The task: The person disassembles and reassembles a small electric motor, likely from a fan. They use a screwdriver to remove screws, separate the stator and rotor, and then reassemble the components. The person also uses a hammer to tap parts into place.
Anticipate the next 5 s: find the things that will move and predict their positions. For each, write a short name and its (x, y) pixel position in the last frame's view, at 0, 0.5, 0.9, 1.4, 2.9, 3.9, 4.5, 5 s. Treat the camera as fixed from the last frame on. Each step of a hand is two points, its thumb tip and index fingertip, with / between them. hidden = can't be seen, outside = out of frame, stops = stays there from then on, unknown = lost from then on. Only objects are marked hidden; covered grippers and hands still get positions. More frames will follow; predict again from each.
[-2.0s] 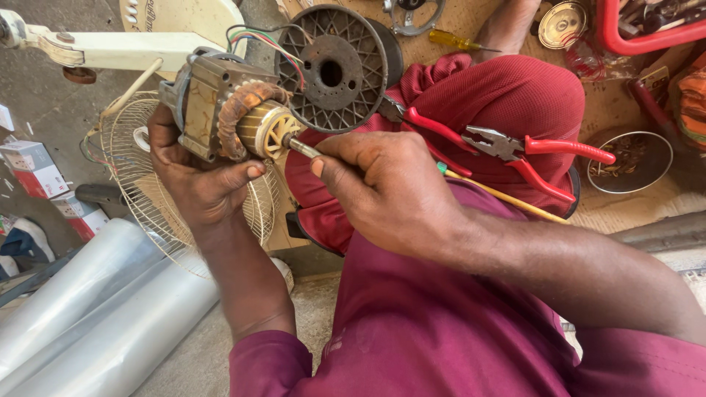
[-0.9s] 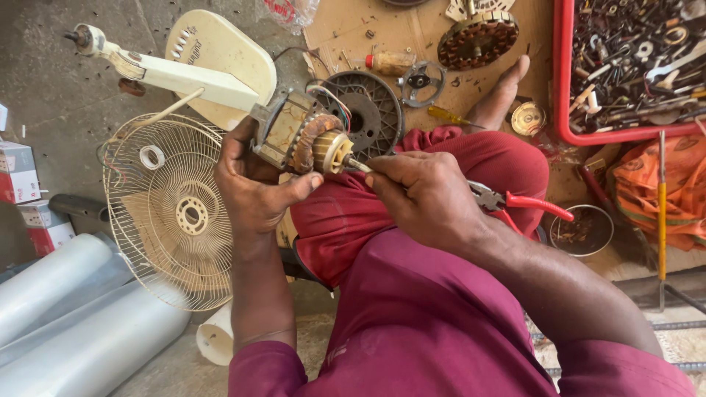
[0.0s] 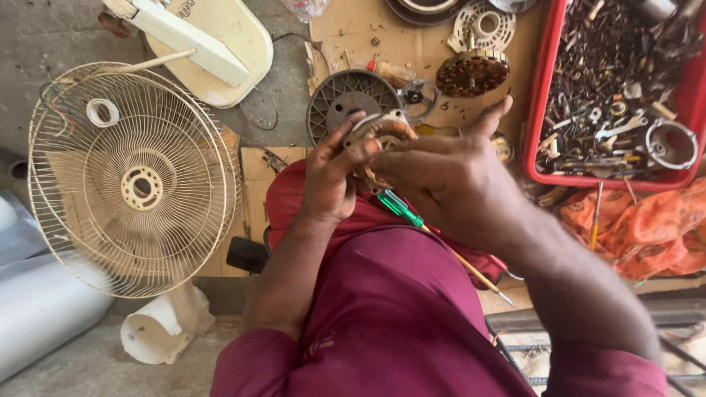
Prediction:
motor stator with copper windings: (377, 141) (387, 149) (388, 149) (386, 152) (373, 158) (388, 167) stops
rotor with steel shaft: (388, 147) (379, 151) (397, 148) (392, 150) (382, 167) (383, 176) (385, 169) (387, 169)
red-handled combination pliers: (481, 221) (481, 221) (481, 221) (481, 221) (450, 162) (418, 230) stops
left hand: (367, 142)/(364, 112) (365, 133)/(374, 114) (368, 135)/(373, 113) (361, 138)/(374, 120) (372, 150)/(361, 120) (371, 153)/(381, 128) (371, 143)/(391, 126) (372, 141)/(390, 127)
right hand: (383, 173)/(375, 156) (413, 156)/(404, 130) (400, 175)/(419, 126) (418, 179)/(451, 118) (442, 193)/(454, 123) (412, 192)/(393, 177) (392, 173)/(394, 153) (391, 174)/(392, 150)

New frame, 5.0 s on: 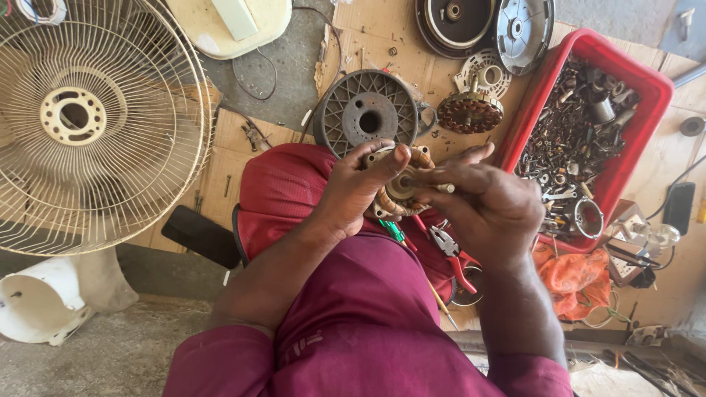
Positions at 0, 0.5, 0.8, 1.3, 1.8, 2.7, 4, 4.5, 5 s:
motor stator with copper windings: (397, 181) (395, 177) (393, 174) (392, 172) (392, 169) (390, 160) (387, 156) (379, 149) (384, 147)
left hand: (396, 153)/(395, 143) (390, 148)/(394, 140) (387, 147)/(390, 137) (384, 144)/(386, 137) (400, 158)/(379, 129) (416, 185)/(395, 127) (411, 178)/(386, 122) (399, 158)/(375, 116) (400, 165)/(380, 122)
right hand: (424, 190)/(439, 169) (434, 178)/(442, 157) (432, 190)/(447, 147) (421, 194)/(449, 165) (391, 217)/(423, 159) (416, 193)/(390, 203) (423, 199)/(419, 203) (542, 171)/(576, 159) (406, 181)/(391, 190)

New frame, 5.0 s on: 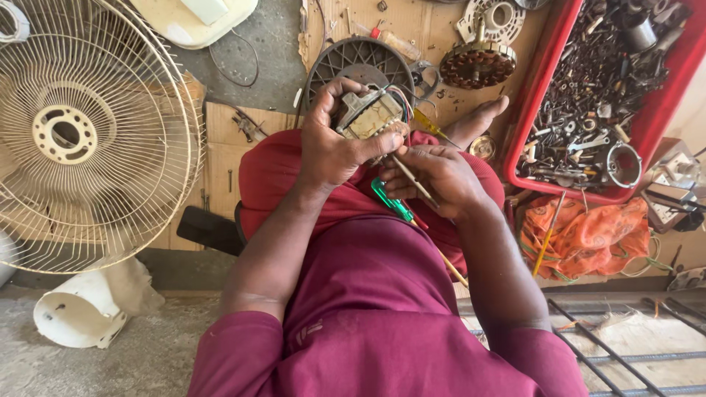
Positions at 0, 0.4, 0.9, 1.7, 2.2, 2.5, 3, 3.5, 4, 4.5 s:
motor stator with copper windings: (372, 118) (369, 119) (365, 121) (356, 120) (348, 124) (332, 130) (337, 139) (373, 134) (371, 123) (371, 126)
rotor with steel shaft: (390, 154) (388, 152) (384, 150) (365, 136) (341, 135) (324, 137) (334, 150) (377, 145) (400, 133) (403, 136)
silver motor end cover: (424, 79) (424, 79) (424, 79) (424, 79) (424, 79) (412, 72) (438, 102) (534, 128) (532, 151) (530, 130)
left hand: (392, 136)/(365, 91) (393, 136)/(361, 91) (380, 127)/(352, 87) (351, 118)/(333, 74) (322, 129)/(333, 77) (305, 123)/(334, 103) (284, 103)/(321, 97) (352, 124)/(342, 96) (378, 149)/(351, 90) (383, 149)/(343, 104)
right hand: (406, 150)/(392, 161) (420, 142)/(404, 139) (487, 126)/(474, 115) (427, 103)/(426, 93) (424, 93)/(419, 98) (413, 58)/(399, 68) (447, 96)/(434, 88) (558, 140)/(550, 108) (589, 141)/(515, 107) (579, 145)/(501, 94)

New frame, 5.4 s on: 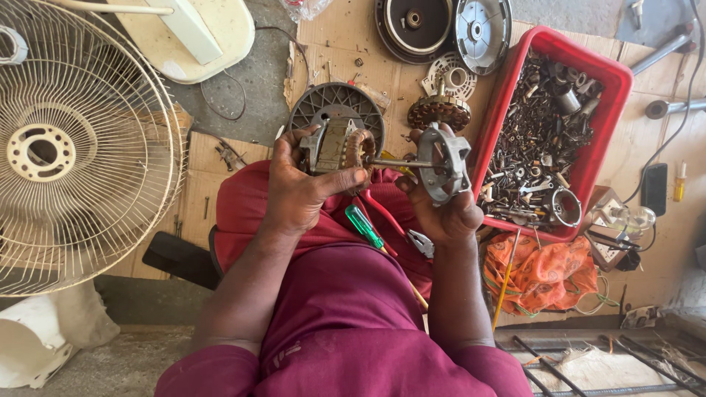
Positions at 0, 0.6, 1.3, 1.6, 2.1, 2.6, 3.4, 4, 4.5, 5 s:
motor stator with copper windings: (339, 151) (334, 150) (337, 149) (333, 150) (329, 150) (337, 154) (341, 157) (351, 178) (335, 208) (353, 176)
rotor with steel shaft: (372, 161) (367, 163) (367, 163) (365, 166) (359, 166) (377, 177) (388, 174) (401, 186) (354, 208) (365, 159)
silver motor end cover: (443, 164) (419, 169) (412, 175) (406, 175) (397, 176) (375, 172) (376, 170) (388, 182) (349, 206) (369, 171)
left hand: (355, 170)/(317, 130) (359, 177)/(311, 128) (332, 143)/(310, 121) (330, 144)/(308, 121) (326, 143)/(305, 120) (332, 148)/(311, 124) (329, 145)/(315, 128) (338, 145)/(335, 146) (320, 185)/(343, 173) (336, 154)/(354, 150)
right hand: (468, 199)/(445, 128) (399, 219)/(433, 133) (402, 218)/(428, 141) (411, 204)/(418, 151) (395, 215)/(418, 148) (380, 210)/(408, 143) (430, 197)/(426, 191) (457, 197)/(399, 148) (364, 170)/(337, 175) (410, 141)/(363, 162)

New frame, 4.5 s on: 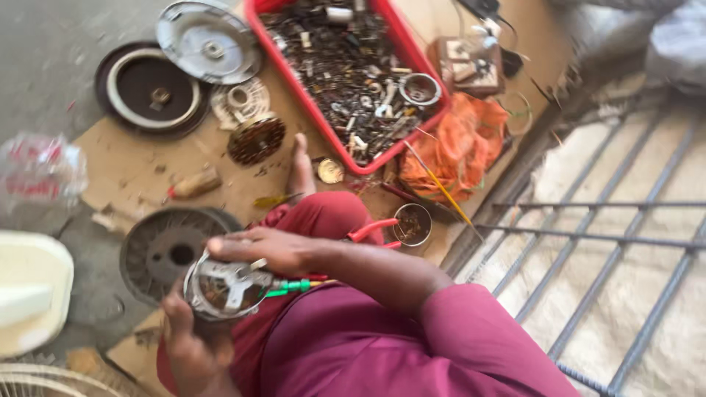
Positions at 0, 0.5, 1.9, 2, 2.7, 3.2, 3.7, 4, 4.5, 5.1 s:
motor stator with copper windings: (224, 291) (217, 252) (213, 244) (211, 244) (211, 244) (215, 238) (213, 237) (209, 238) (211, 230) (207, 226)
rotor with steel shaft: (242, 276) (216, 229) (199, 213) (197, 211) (198, 216) (202, 211) (201, 209) (193, 205) (191, 199) (180, 193)
silver motor end cover: (229, 283) (220, 240) (206, 227) (204, 227) (205, 230) (210, 224) (209, 223) (202, 219) (202, 213) (195, 207)
left hand: (177, 297)/(206, 257) (176, 254)/(209, 223) (177, 241)/(199, 222) (171, 240)/(197, 221) (163, 237)/(197, 220) (170, 238)/(196, 222) (164, 236)/(193, 217) (156, 237)/(186, 215) (162, 235)/(186, 217) (145, 225)/(187, 202)
right hand: (221, 241)/(214, 254) (230, 192)/(224, 228) (201, 190)/(209, 192) (202, 188)/(208, 194) (199, 201)/(196, 203) (205, 192)/(204, 199) (212, 189)/(205, 200) (212, 189)/(203, 197) (212, 182)/(274, 158) (202, 175)/(202, 185)

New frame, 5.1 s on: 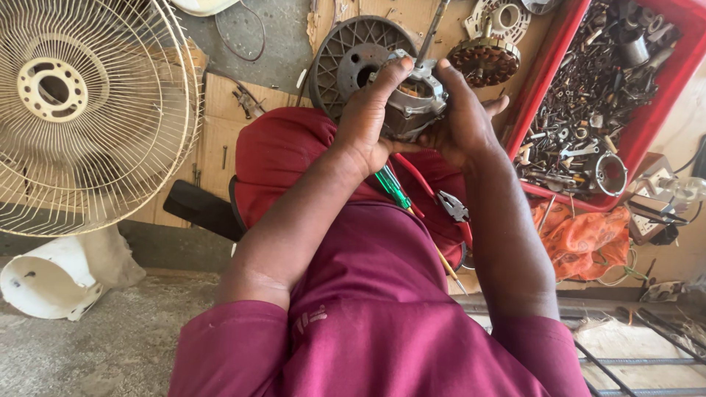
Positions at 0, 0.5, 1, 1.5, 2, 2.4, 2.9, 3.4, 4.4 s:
motor stator with copper windings: (408, 108) (410, 109) (410, 112) (412, 100) (410, 103) (410, 112) (410, 112) (409, 104) (429, 143)
rotor with steel shaft: (419, 63) (420, 64) (419, 67) (422, 55) (419, 59) (420, 69) (421, 71) (419, 61) (459, 112)
silver motor end cover: (416, 85) (416, 83) (416, 87) (419, 75) (416, 77) (416, 88) (417, 89) (416, 81) (445, 129)
red-handled combination pliers: (459, 214) (459, 214) (459, 214) (463, 212) (530, 143) (473, 79) (494, 77) (517, 87) (454, 195)
left hand: (400, 63)/(415, 75) (406, 67)/(413, 74) (405, 74)/(417, 81) (410, 64)/(413, 70) (410, 66)/(416, 75) (408, 75)/(418, 84) (406, 77)/(417, 85) (403, 70)/(415, 77) (438, 105)/(425, 115)
right hand: (449, 64)/(420, 72) (454, 61)/(436, 64) (453, 67)/(428, 74) (469, 231)/(484, 202) (514, 198)/(517, 143) (538, 94)/(529, 97) (495, 115)/(497, 98) (506, 156)/(502, 121) (520, 70)/(511, 57)

